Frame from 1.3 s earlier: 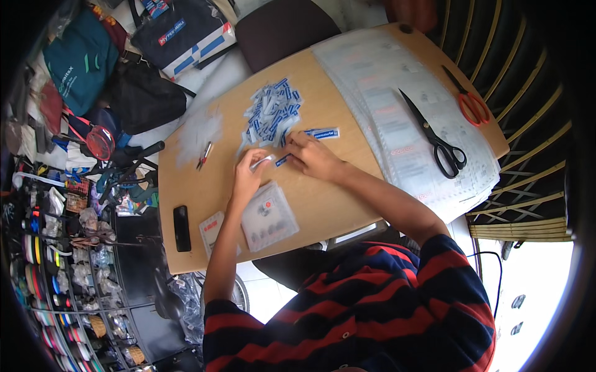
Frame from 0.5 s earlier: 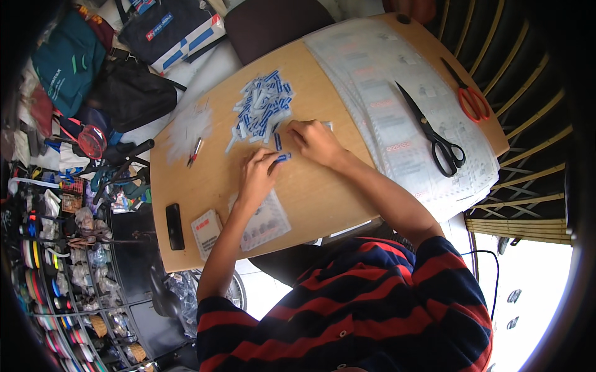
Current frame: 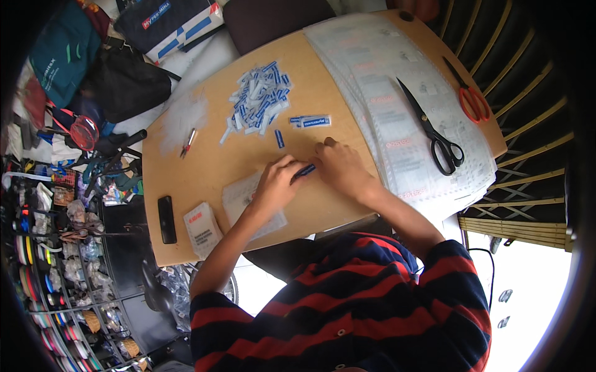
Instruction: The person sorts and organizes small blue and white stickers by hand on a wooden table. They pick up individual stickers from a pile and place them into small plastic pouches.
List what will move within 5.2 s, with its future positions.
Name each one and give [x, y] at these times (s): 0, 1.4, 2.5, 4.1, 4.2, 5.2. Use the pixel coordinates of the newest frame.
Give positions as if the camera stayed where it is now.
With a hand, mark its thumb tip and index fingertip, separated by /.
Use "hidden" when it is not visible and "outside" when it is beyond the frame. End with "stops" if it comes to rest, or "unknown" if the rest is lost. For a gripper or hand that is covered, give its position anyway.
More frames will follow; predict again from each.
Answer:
bunch of blue and white stickers: [304, 171] [331, 140] [308, 181] [226, 126] [227, 128] [306, 172]
left hand: [303, 178]/[306, 165] [325, 154]/[320, 139] [307, 189]/[312, 172] [225, 127]/[226, 126] [225, 130]/[226, 128] [303, 172]/[304, 170]
right hand: [316, 160]/[320, 155] [338, 145]/[343, 130] [338, 175]/[339, 166] [315, 151]/[315, 145] [308, 149]/[308, 143] [312, 116]/[309, 116]

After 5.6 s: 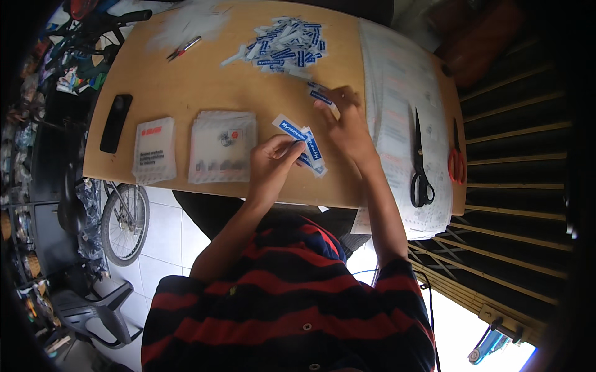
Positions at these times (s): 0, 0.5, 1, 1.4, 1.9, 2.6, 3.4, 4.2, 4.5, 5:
bunch of blue and white stickers: [304, 143] [313, 153] [317, 145] [324, 141] [347, 137] [339, 140] [339, 141] [322, 137] [332, 145] [347, 145]
left hand: [304, 145]/[304, 143] [308, 147]/[307, 140] [309, 141]/[310, 135] [310, 136]/[309, 128] [312, 126]/[317, 125] [336, 146]/[335, 139] [334, 147]/[337, 137] [325, 141]/[328, 136] [335, 152]/[336, 140] [342, 176]/[346, 152]
right hand: [319, 106]/[320, 101] [329, 128]/[329, 134] [327, 139]/[322, 140] [348, 140]/[345, 138] [352, 140]/[347, 139] [346, 137]/[343, 134] [339, 141]/[346, 142] [343, 135]/[345, 139] [337, 138]/[339, 141] [361, 124]/[331, 136]

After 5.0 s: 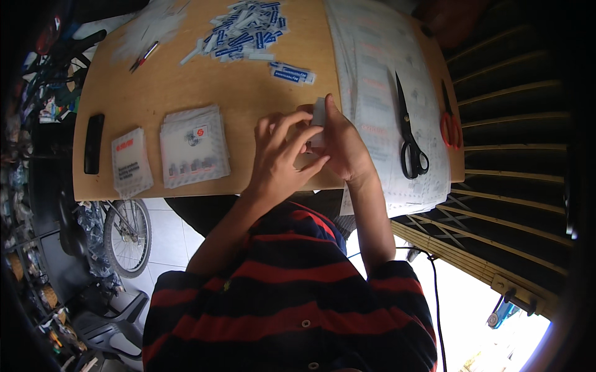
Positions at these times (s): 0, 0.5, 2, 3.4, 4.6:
bunch of blue and white stickers: [319, 121] [306, 143] [299, 133] [308, 94] [290, 75]
left hand: [320, 156]/[318, 129] [307, 165]/[305, 136] [310, 153]/[292, 125] [295, 97]/[297, 93] [237, 49]/[241, 37]
right hand: [331, 96]/[300, 114] [318, 95]/[283, 133] [298, 133]/[296, 134] [325, 90]/[332, 83] [295, 45]/[290, 39]

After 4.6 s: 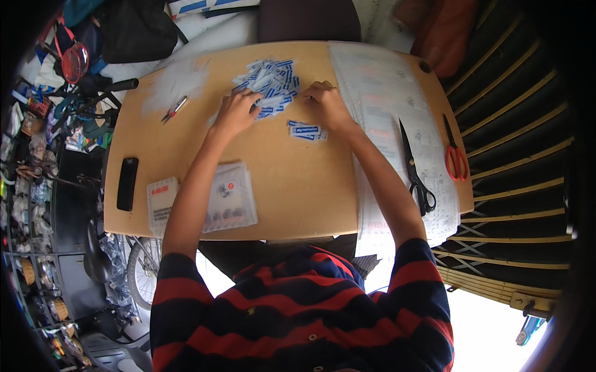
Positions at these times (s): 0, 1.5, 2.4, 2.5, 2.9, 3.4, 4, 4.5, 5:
bunch of blue and white stickers: hidden [236, 95] [189, 122] [189, 126] [186, 124] [184, 128] [233, 142] [255, 159] [257, 161]
left hand: [258, 107]/[261, 96] [226, 92]/[231, 88] [180, 122]/[185, 118] [180, 123]/[185, 118] [177, 122]/[181, 115] [172, 126]/[176, 120] [223, 138]/[228, 134] [246, 152]/[249, 148] [251, 155]/[253, 151]
right hand: [308, 103]/[303, 97] [267, 101]/[269, 97] [244, 133]/[247, 129] [246, 131]/[252, 127] [239, 145]/[255, 138] [256, 132]/[256, 127] [269, 139]/[273, 135] [317, 105]/[320, 110] [276, 136]/[291, 131]

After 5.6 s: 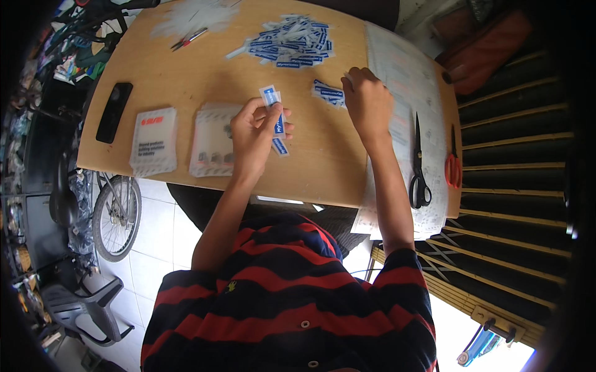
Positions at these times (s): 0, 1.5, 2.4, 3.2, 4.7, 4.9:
bunch of blue and white stickers: [276, 119] [305, 137] [319, 121] [328, 93] [335, 94] [335, 94]
left hand: [281, 105]/[281, 104] [293, 127]/[306, 128] [320, 142]/[308, 112] [297, 69]/[305, 53] [294, 144]/[302, 114] [291, 152]/[298, 140]
right hand: [342, 80]/[348, 83] [301, 145]/[307, 129] [316, 117]/[317, 115] [331, 102]/[335, 93] [323, 105]/[318, 99] [326, 110]/[316, 104]

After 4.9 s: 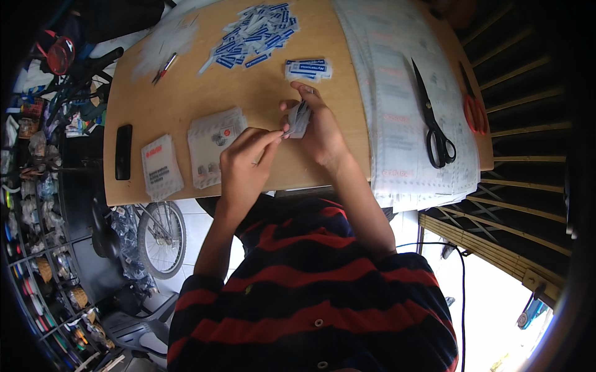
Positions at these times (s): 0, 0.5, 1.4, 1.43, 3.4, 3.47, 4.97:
bunch of blue and white stickers: [299, 119] [305, 123] [292, 134] [292, 134] [286, 140] [283, 138] [312, 124]
left hand: [277, 142]/[278, 128] [298, 155]/[300, 139] [287, 160]/[287, 142] [285, 158]/[286, 141] [265, 129]/[267, 123] [262, 127]/[263, 120] [301, 129]/[290, 127]
right hand: [304, 88]/[294, 85] [307, 89]/[300, 89] [297, 102]/[281, 105] [297, 104]/[281, 106] [283, 117]/[273, 117] [283, 119]/[273, 116] [318, 101]/[308, 96]

